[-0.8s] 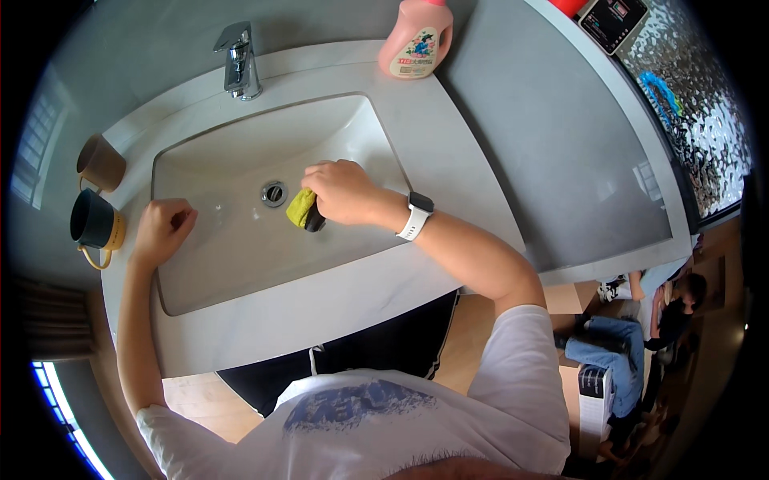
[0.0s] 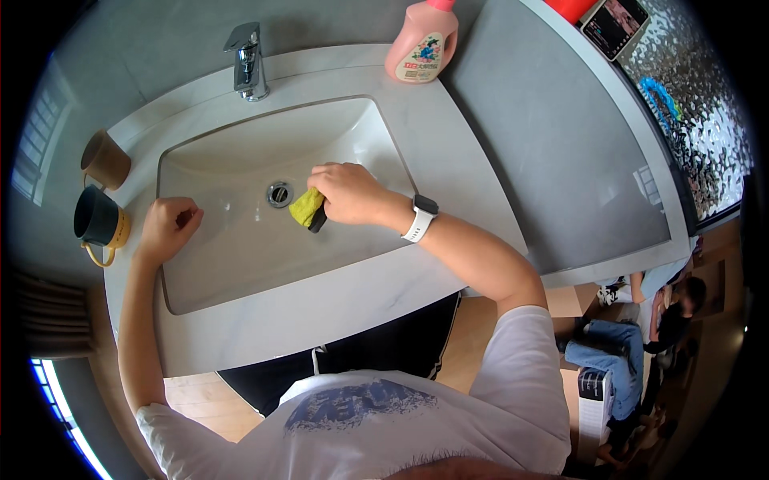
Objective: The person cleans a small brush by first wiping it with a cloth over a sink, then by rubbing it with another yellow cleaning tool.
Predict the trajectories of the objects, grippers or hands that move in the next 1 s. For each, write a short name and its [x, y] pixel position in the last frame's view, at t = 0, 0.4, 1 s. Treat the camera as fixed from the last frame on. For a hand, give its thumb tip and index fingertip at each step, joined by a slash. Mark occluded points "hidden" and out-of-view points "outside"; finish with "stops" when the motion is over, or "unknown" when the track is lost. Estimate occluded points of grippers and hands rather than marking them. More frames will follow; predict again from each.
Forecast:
yellow and black cloth: [309, 209] [308, 208] [336, 190]
left hand: [196, 213]/[190, 218] [196, 211]/[190, 216] [164, 198]/[158, 188]
right hand: [334, 195]/[321, 193] [330, 196]/[321, 194] [352, 179]/[337, 170]

